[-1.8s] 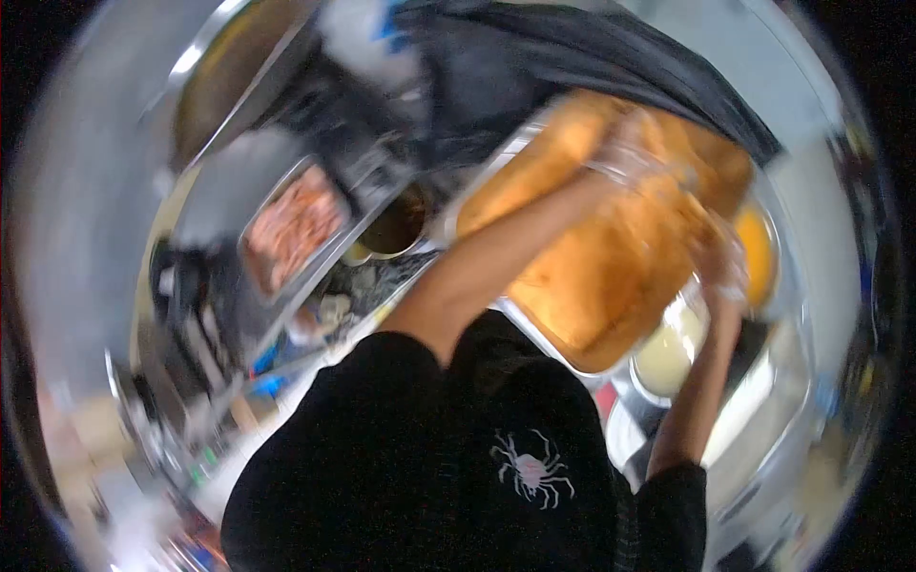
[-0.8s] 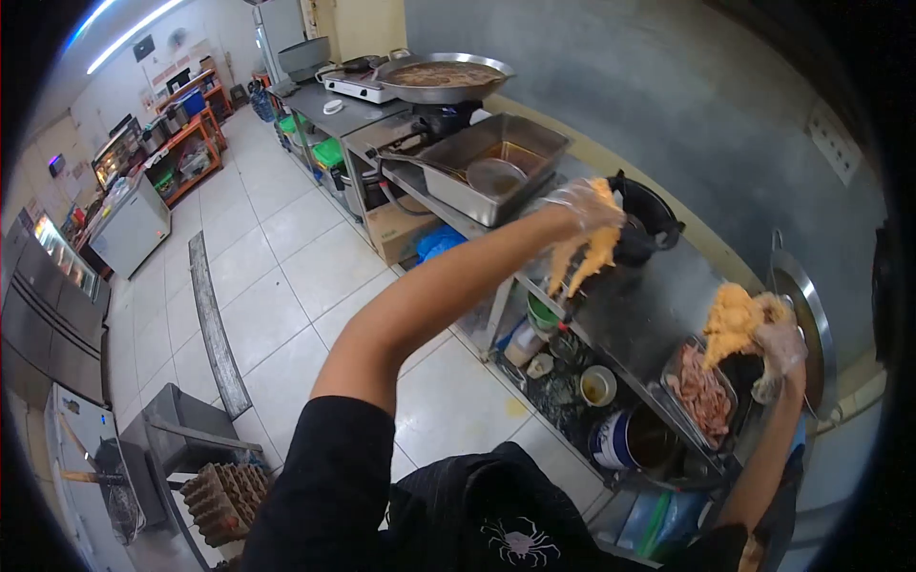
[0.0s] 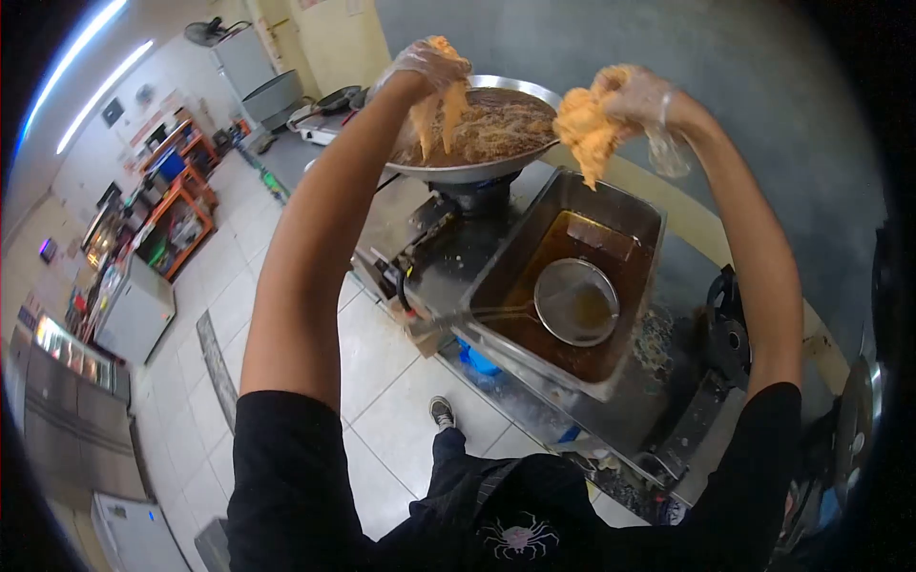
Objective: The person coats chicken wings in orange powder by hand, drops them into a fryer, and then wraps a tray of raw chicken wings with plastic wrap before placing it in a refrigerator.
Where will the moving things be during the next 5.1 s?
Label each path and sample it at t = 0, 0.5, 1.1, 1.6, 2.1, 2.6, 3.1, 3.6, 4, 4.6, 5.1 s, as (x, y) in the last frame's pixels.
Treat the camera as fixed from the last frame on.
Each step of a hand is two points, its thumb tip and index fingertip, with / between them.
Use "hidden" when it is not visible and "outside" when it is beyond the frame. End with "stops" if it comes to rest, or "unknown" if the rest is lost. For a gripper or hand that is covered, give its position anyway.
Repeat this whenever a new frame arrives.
orange-coated chicken wings: (444, 97) (406, 77) (442, 97) hidden hidden hidden hidden hidden hidden hidden hidden
orange-coated chicken wings: (590, 126) (470, 80) (460, 97) hidden hidden hidden hidden hidden hidden hidden hidden
crumpled clear plastic gloves: hidden hidden hidden hidden hidden hidden (238, 500) (198, 536) (176, 538) (200, 548) (222, 566)
left hand: (450, 73)/(457, 70) (414, 68)/(422, 58) (452, 87)/(455, 80) unknown
right hand: (606, 107)/(603, 102) (470, 69)/(473, 66) (460, 85)/(467, 82) unknown

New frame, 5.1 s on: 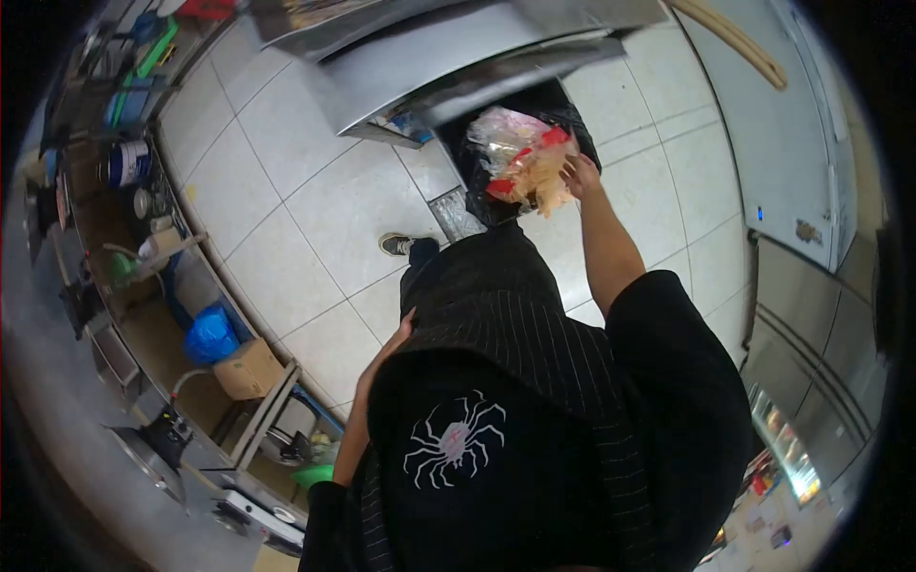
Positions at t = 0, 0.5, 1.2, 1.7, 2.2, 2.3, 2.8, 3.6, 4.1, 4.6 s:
metal tray of raw chicken wings: (55, 217) (55, 217) (55, 217) (55, 217) (52, 199) (44, 200) (45, 184) (174, 15) outside outside
crumpled clear plastic gloves: (542, 179) (485, 199) hidden hidden hidden hidden hidden hidden hidden hidden
left hand: (409, 316)/(419, 305) (257, 339)/(289, 329) (122, 252)/(112, 231) (74, 238)/(80, 230) (56, 219)/(64, 214) (54, 211)/(60, 206) (65, 194)/(72, 189) (122, 65)/(129, 60) outside (411, 249)/(410, 234)
right hand: (571, 150)/(573, 149) (447, 252)/(456, 254) (156, 200)/(167, 204) (130, 114)/(140, 111) (129, 148)/(139, 145) (133, 152)/(144, 151) (167, 233)/(178, 238) (255, 303)/(261, 301) (268, 382)/(265, 377) (423, 389)/(408, 367)

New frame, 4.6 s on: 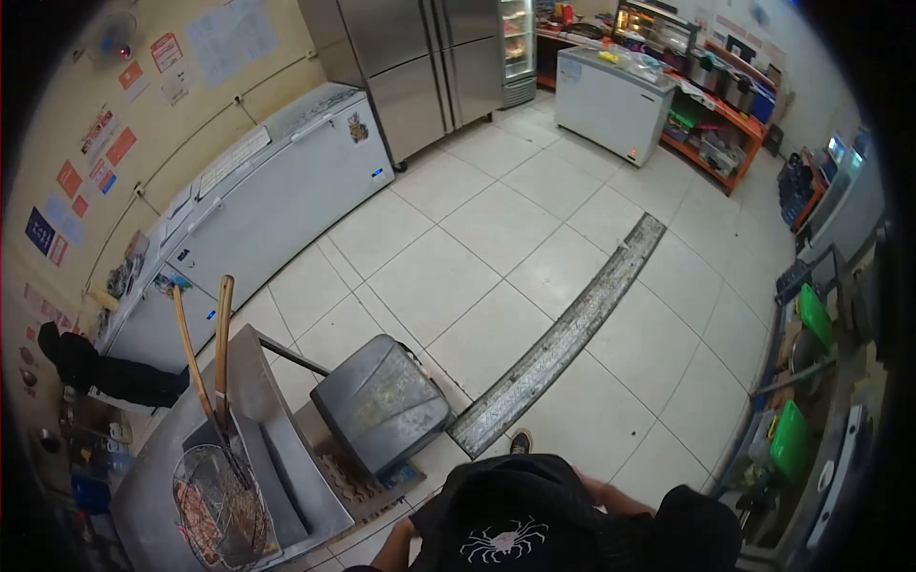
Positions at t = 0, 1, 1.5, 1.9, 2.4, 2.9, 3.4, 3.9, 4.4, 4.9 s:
yellow roll of plastic wrap: (105, 300) (105, 300) (105, 300) (105, 300) (105, 300) (105, 300) (105, 297) (112, 309) (134, 358) (154, 372)
left hand: (438, 504)/(434, 505) (337, 186)/(344, 187) (271, 198)/(273, 204) (208, 228)/(206, 235) (207, 286)/(217, 288) (152, 327)/(154, 332) (93, 271)/(88, 271) (96, 282)/(95, 286) (111, 317)/(113, 319) (117, 320)/(120, 327)
right hand: (572, 466)/(560, 483) (346, 194)/(347, 193) (255, 200)/(258, 203) (242, 201)/(245, 204) (204, 243)/(209, 245) (163, 264)/(167, 267) (139, 274)/(142, 277) (121, 286)/(123, 291) (97, 317)/(97, 325) (104, 342)/(113, 348)

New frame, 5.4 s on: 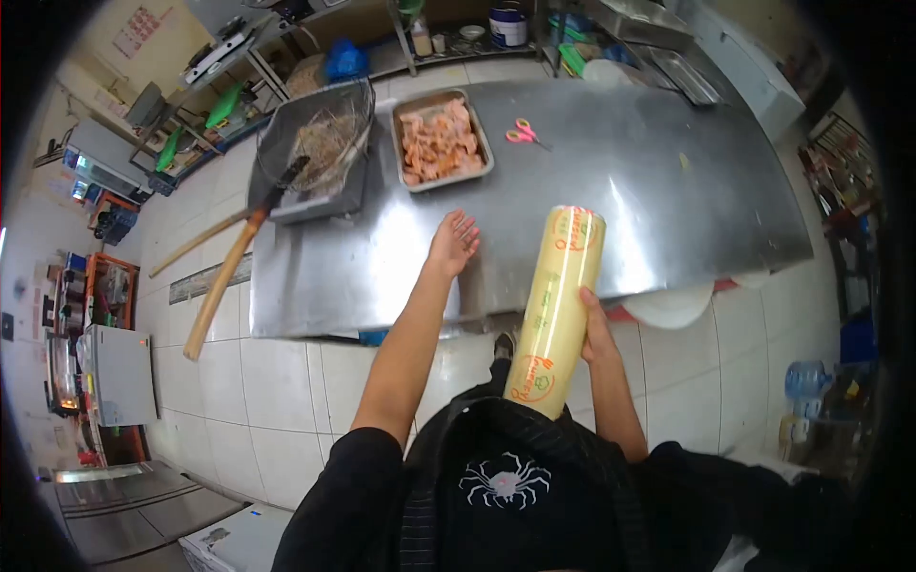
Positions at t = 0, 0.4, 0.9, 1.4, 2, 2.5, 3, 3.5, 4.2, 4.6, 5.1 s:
metal tray of raw chicken wings: (441, 140) (445, 142) (466, 221) stops
yellow roll of plastic wrap: (557, 310) (580, 231) (493, 143) (452, 157) (450, 158) (490, 149) (491, 147) (493, 145) (472, 143) stops
left hand: (457, 208)/(465, 211) (453, 180)/(459, 184) (406, 285)/(415, 279) (372, 192)/(368, 195) (402, 161)/(381, 153) (419, 156)/(409, 141) (425, 150)/(416, 138) (423, 148)/(413, 136) (416, 151)/(412, 137) (422, 146)/(417, 136) (419, 138)/(414, 135)
right hand: (580, 288)/(560, 283) (580, 185)/(582, 172) (477, 130)/(466, 101) (426, 145)/(408, 127) (492, 135)/(486, 114) (535, 165)/(556, 165) (487, 131)/(483, 123) (480, 128)/(479, 129) (480, 117)/(482, 109) stops

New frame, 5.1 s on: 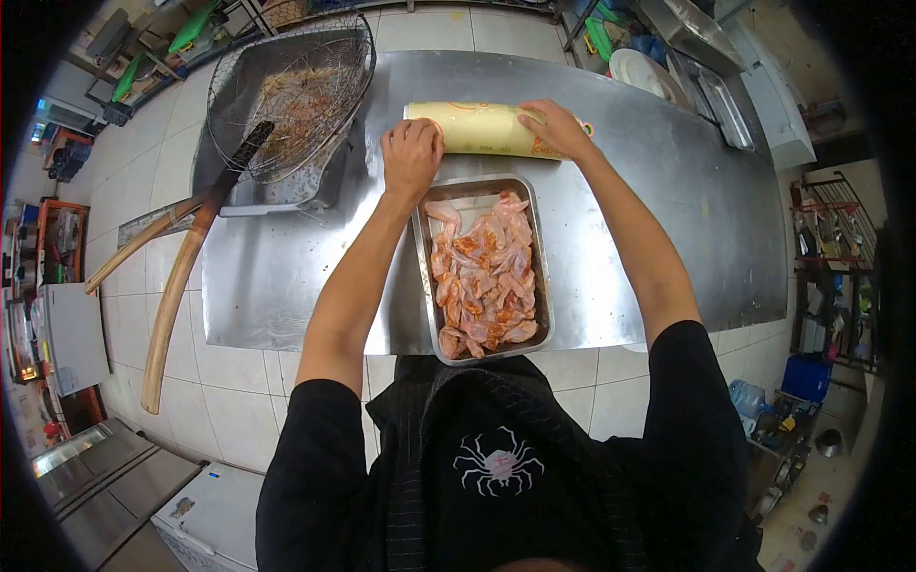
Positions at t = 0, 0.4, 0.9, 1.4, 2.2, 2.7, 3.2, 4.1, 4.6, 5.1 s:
yellow roll of plastic wrap: (492, 130) (493, 135) (477, 132) (506, 86) (487, 141) (481, 153) (458, 173) (459, 181) stops
left hand: (438, 135)/(432, 129) (423, 102)/(421, 104) (421, 147)/(407, 137) (504, 96)/(486, 70) (469, 100)/(458, 99) (454, 83)/(423, 88) (599, 1)/(421, 6) (472, 399)/(465, 388) (441, 373)/(448, 372) (408, 259)/(407, 262)
right hand: (522, 115)/(523, 103) (491, 131)/(497, 110) (474, 98)/(477, 96) (531, 33)/(527, 36) (522, 96)/(530, 93) (526, 81)/(537, 95) (745, 34)/(728, 71) (542, 367)/(549, 348) (546, 306)/(552, 312) (521, 256)/(539, 228)

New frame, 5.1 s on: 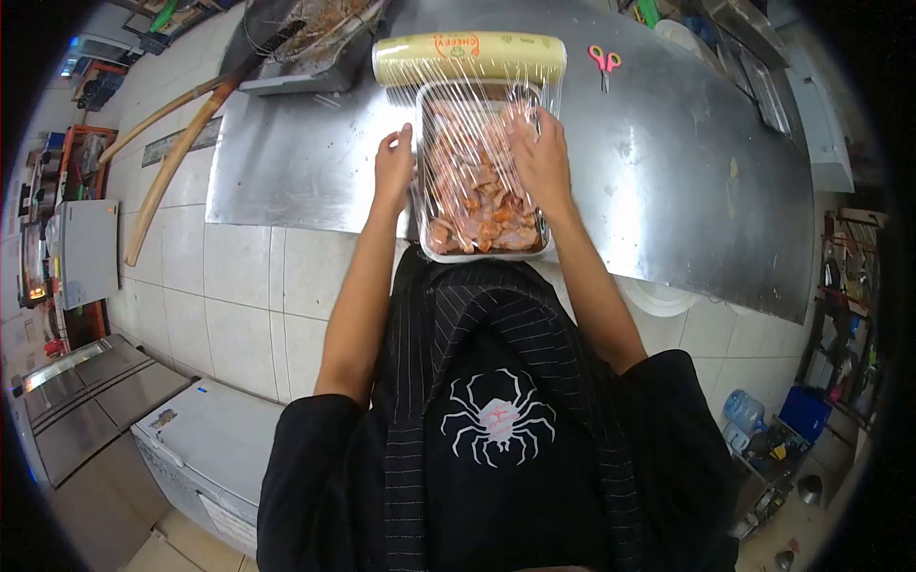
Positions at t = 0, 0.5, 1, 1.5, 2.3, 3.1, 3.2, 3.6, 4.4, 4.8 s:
metal tray of raw chicken wings: (482, 172) (481, 168) (501, 132) (511, 128) (763, 164) (489, 270) (426, 273) (424, 275) (384, 306) (397, 282)
yellow roll of plastic wrap: (469, 59) (469, 59) (399, 138) (390, 165) (471, 86) (494, 64) (494, 64) (494, 64) hidden hidden
left hand: (407, 128)/(408, 138) (401, 112)/(421, 118) (403, 144)/(398, 112) (347, 123)/(319, 105) (422, 80)/(412, 72) (274, 273)/(254, 229) (287, 351)/(302, 301) (402, 430)/(394, 377) (409, 435)/(377, 397) (397, 439)/(376, 391)
right hand: (521, 128)/(544, 109) (534, 108)/(524, 124) (570, 64)/(548, 73) (597, 81)/(565, 92) (804, 241)/(789, 222) (553, 335)/(539, 297) (541, 323)/(521, 287) (587, 216)/(567, 240) (348, 188)/(330, 253) (437, 212)/(402, 238)

